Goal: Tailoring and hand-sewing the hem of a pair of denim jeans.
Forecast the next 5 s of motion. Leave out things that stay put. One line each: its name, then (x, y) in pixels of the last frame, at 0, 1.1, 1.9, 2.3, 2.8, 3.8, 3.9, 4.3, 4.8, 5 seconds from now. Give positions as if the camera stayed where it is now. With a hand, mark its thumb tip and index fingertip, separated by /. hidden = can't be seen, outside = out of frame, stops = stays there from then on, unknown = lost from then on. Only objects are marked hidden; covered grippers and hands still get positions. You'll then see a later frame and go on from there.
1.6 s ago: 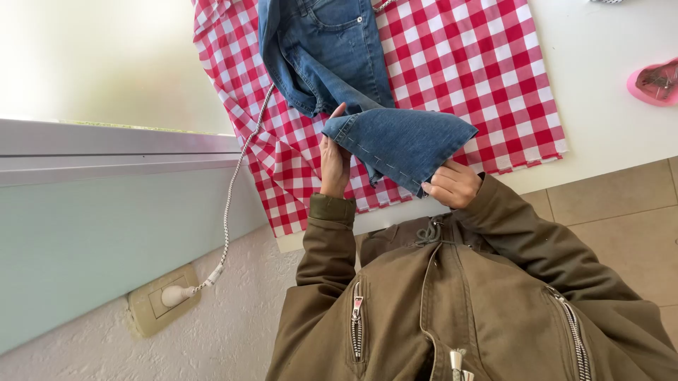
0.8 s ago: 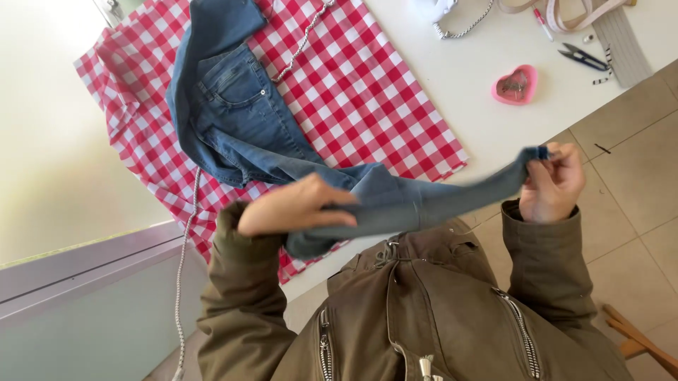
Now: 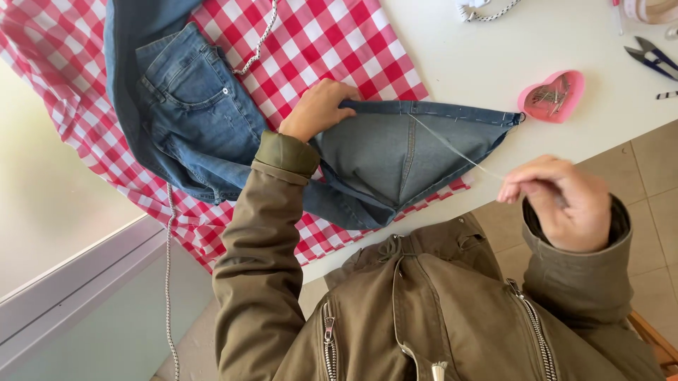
blue denim jeans: (238, 143) (252, 156) (252, 158) (252, 158) (255, 157) (252, 157) (251, 156) (250, 155) (236, 159) (240, 170)
sewing needle with white thread: (502, 180) (411, 112) (410, 111) (409, 111) (412, 111) (415, 115) (413, 113) (390, 116) hidden hidden
left hand: (357, 115)/(358, 103) (395, 118)/(389, 105) (395, 111)/(390, 103) (396, 111)/(393, 102) (397, 113)/(392, 107) (404, 120)/(405, 111) (402, 120)/(403, 113) (387, 122)/(388, 116) (350, 164)/(351, 154) (340, 183)/(336, 174)
right hand: (526, 177)/(517, 175) (418, 112)/(415, 106) (419, 110)/(419, 109) (418, 112)/(418, 108) (419, 112)/(422, 108) (417, 119)/(423, 112) (419, 118)/(424, 111) (388, 125)/(391, 122) (349, 195)/(343, 193) (342, 204)/(333, 200)

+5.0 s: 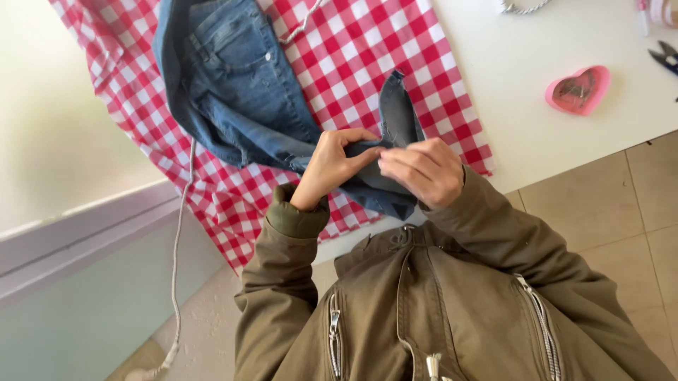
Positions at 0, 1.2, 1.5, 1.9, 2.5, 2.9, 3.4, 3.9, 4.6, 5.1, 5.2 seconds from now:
blue denim jeans: (284, 127) (289, 150) (279, 157) (292, 143) (304, 147) (310, 161) (312, 165) (308, 167) (303, 168) stops
sewing needle with white thread: hidden (489, 361) (438, 194) (405, 86) (322, 190) (332, 185) (333, 186) (328, 190) (337, 184) stops
left hand: (381, 151)/(377, 143) (351, 176)/(355, 166) (360, 206)/(370, 189) (338, 184)/(340, 168) (336, 195)/(335, 191) (323, 199)/(327, 194) (324, 199)/(327, 193) (324, 198)/(322, 192) (328, 196)/(326, 188) (334, 200)/(336, 192) (334, 201)/(335, 192)
right hand: (387, 167)/(382, 159) (483, 359)/(479, 346) (432, 106)/(438, 106) (412, 69)/(417, 76) (336, 187)/(322, 185) (341, 179)/(332, 178) (344, 179)/(334, 179) (339, 184)/(330, 186) (344, 178)/(338, 179) stops

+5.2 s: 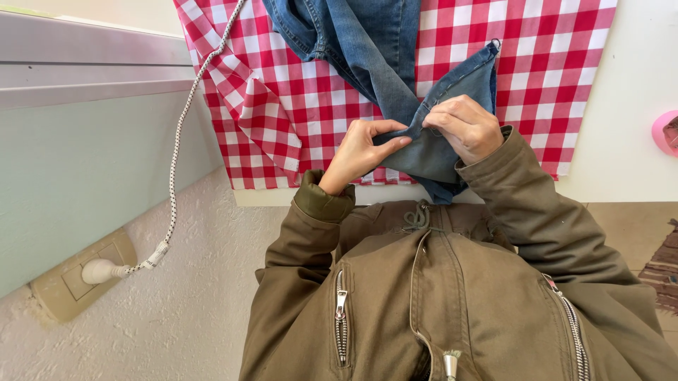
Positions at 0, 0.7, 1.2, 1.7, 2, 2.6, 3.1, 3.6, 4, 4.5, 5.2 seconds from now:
sewing needle with white thread: (422, 126) (416, 129) (391, 221) (451, 272) (456, 181) (414, 139) (410, 139) (416, 141) (419, 139) (421, 141) (419, 204)
left hand: (408, 140)/(409, 132) (411, 135)/(413, 130) (405, 126)/(404, 115) (398, 128)/(402, 118) (397, 129)/(401, 120) (400, 147)/(401, 143) (396, 151)/(395, 144) (401, 153)/(400, 144) (404, 153)/(405, 144) (409, 154)/(410, 143) (403, 147)/(405, 139)
right hand: (433, 122)/(429, 119) (429, 126)/(425, 118) (407, 235)/(392, 222) (466, 294)/(469, 287) (467, 180)/(463, 179) (433, 134)/(423, 130) (429, 144)/(416, 132) (430, 140)/(422, 133) (433, 138)/(426, 132) (436, 140)/(429, 136) (409, 154)/(397, 142)

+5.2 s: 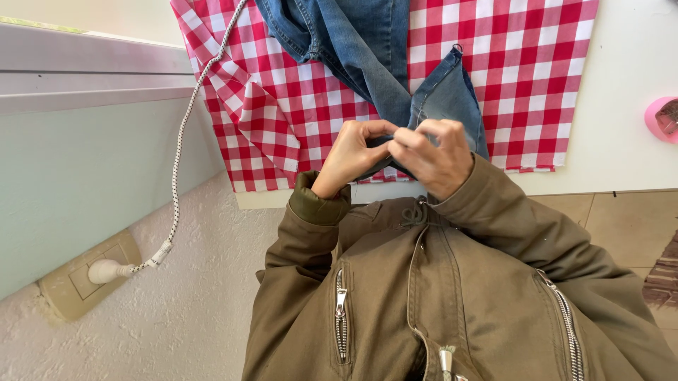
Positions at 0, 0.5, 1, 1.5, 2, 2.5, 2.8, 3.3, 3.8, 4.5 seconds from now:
sewing needle with white thread: (415, 202) (414, 258) (449, 297) (466, 65) (409, 103) (412, 105) (412, 105) (414, 105) (421, 105) (420, 114)
left hand: (399, 146)/(401, 138) (399, 139)/(403, 130) (396, 136)/(401, 129) (419, 139)/(424, 128) (397, 109)/(394, 105) (398, 112)/(395, 110) (398, 112)/(395, 110) (401, 111)/(399, 106) (405, 117)/(405, 110) (412, 127)/(413, 119)
right hand: (404, 153)/(392, 141) (421, 258)/(417, 250) (456, 286)/(443, 278) (465, 67)/(481, 62) (421, 104)/(417, 96) (425, 101)/(424, 97) (428, 102)/(424, 98) (425, 103)/(420, 100) (432, 102)/(429, 97) (430, 112)/(426, 108)

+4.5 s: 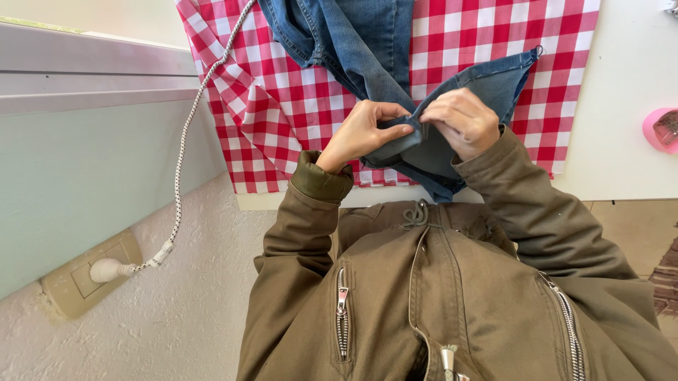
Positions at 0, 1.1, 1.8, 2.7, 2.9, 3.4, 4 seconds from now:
sewing needle with white thread: (420, 119) (386, 192) (442, 110) (400, 119) (404, 121) (416, 124) (416, 124)
left hand: (412, 131)/(413, 124) (403, 121)/(402, 116) (408, 134)/(415, 118) (384, 121)/(388, 120) (389, 126)/(393, 122) (396, 130)/(393, 129) (399, 131)/(395, 130)
right hand: (430, 116)/(426, 112) (391, 198)/(384, 198) (449, 98)/(455, 100) (410, 112)/(409, 104) (416, 119)/(411, 107) (435, 122)/(422, 114) (437, 122)/(429, 116)

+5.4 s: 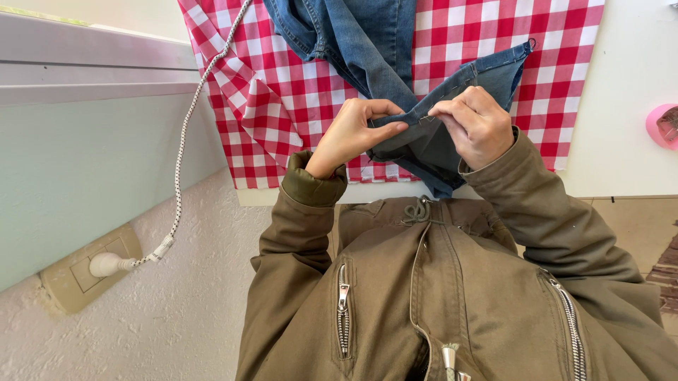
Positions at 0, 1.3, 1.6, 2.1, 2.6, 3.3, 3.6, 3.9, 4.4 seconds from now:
sewing needle with white thread: (426, 117) (416, 124) (388, 205) (445, 161) (428, 132) (427, 131) (433, 128) (430, 130) (416, 155)
left hand: (405, 127)/(403, 119) (417, 131)/(417, 127) (406, 125)/(412, 117) (404, 130)/(404, 126) (408, 141)/(414, 128) (413, 137)/(407, 117) (416, 141)/(416, 132) (418, 142)/(419, 134) (418, 143)/(421, 135)
right hand: (438, 113)/(436, 108) (423, 132)/(418, 119) (397, 212)/(393, 208) (447, 175)/(447, 172) (453, 129)/(440, 121) (445, 134)/(435, 120) (447, 126)/(443, 119) (445, 126)/(441, 120) (424, 150)/(427, 136)

